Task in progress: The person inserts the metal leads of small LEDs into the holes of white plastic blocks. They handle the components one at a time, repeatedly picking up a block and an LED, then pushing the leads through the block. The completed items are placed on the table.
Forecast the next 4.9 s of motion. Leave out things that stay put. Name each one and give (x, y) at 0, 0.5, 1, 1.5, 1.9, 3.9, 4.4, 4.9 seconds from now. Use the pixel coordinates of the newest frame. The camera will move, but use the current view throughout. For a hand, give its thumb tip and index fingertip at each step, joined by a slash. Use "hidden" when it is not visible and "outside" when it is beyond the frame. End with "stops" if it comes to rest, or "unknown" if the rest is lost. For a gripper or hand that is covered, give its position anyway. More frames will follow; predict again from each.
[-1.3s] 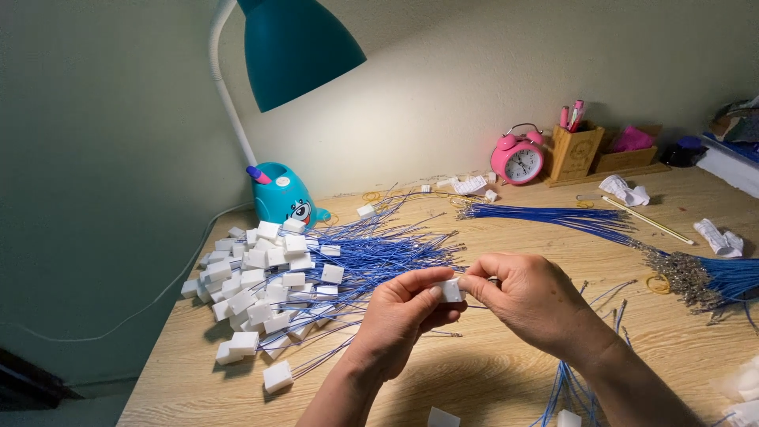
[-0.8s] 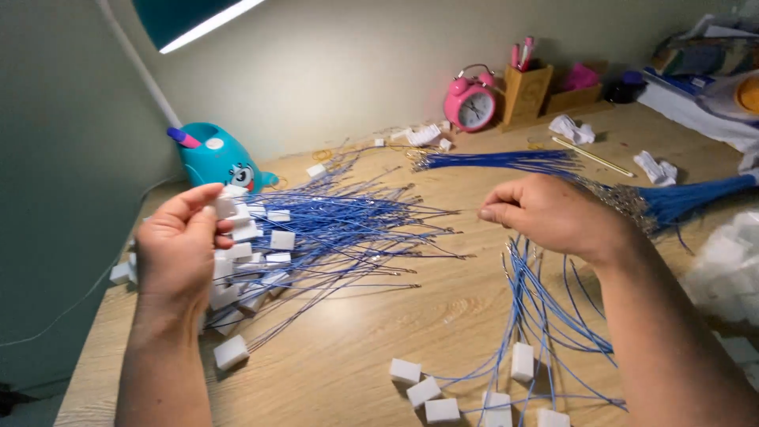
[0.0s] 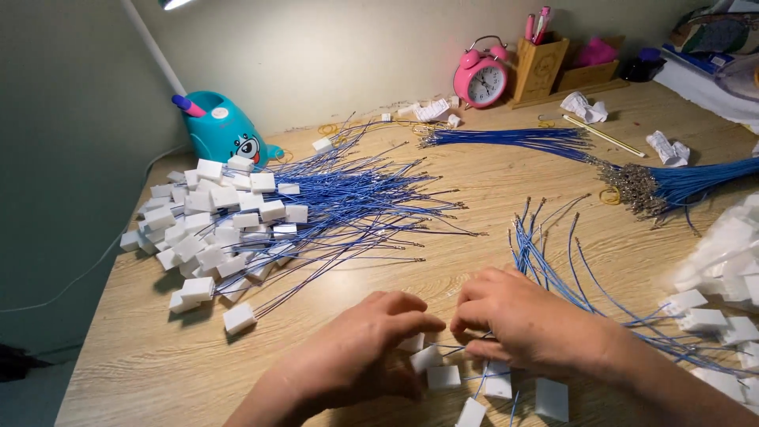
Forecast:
white plastic block with blue wires: (412, 342) (398, 271) (312, 214) (363, 242) (383, 249) hidden hidden hidden
thin bundle of blue wires with metal tips: (504, 139) (504, 139) (504, 139) (504, 139) (504, 139) (508, 150) (514, 150) (511, 158)
left hand: (422, 402)/(443, 330) (397, 287)/(419, 248) (317, 220)/(319, 190) (361, 252)/(374, 217) (386, 260)/(404, 228) (412, 251)/(422, 237) (424, 142)/(421, 139) (406, 120)/(397, 119)
right hand: (464, 356)/(458, 339) (496, 292)/(493, 287) (620, 252)/(594, 229) (515, 392)/(483, 353) (459, 384)/(441, 350) (489, 153)/(491, 153) (489, 148)/(491, 150) (489, 156)/(485, 155)

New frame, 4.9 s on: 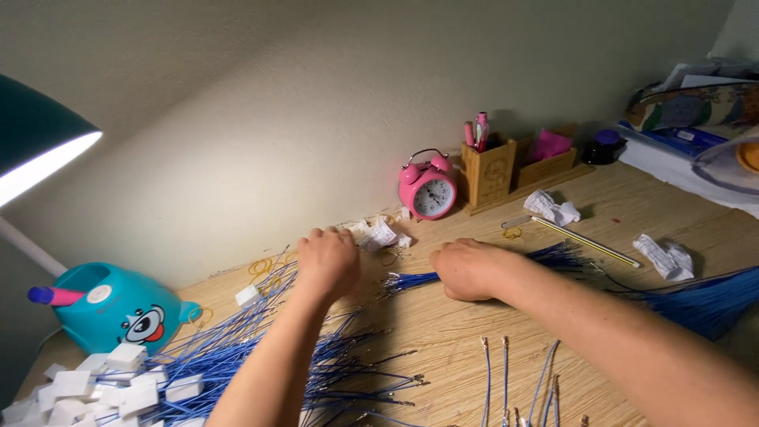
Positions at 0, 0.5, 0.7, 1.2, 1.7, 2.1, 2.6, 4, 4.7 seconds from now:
thin bundle of blue wires with metal tips: (480, 270) (469, 249) (458, 216) (462, 179) outside hidden hidden outside outside
left hand: (350, 246)/(343, 242) (364, 219)/(367, 202) (323, 213)/(329, 189) (403, 244)/(411, 202) outside/(446, 397) unknown
right hand: (452, 280)/(449, 273) (452, 259)/(440, 246) (436, 220)/(450, 218) (474, 86)/(452, 121) (396, 239)/(380, 315) outside outside outside outside

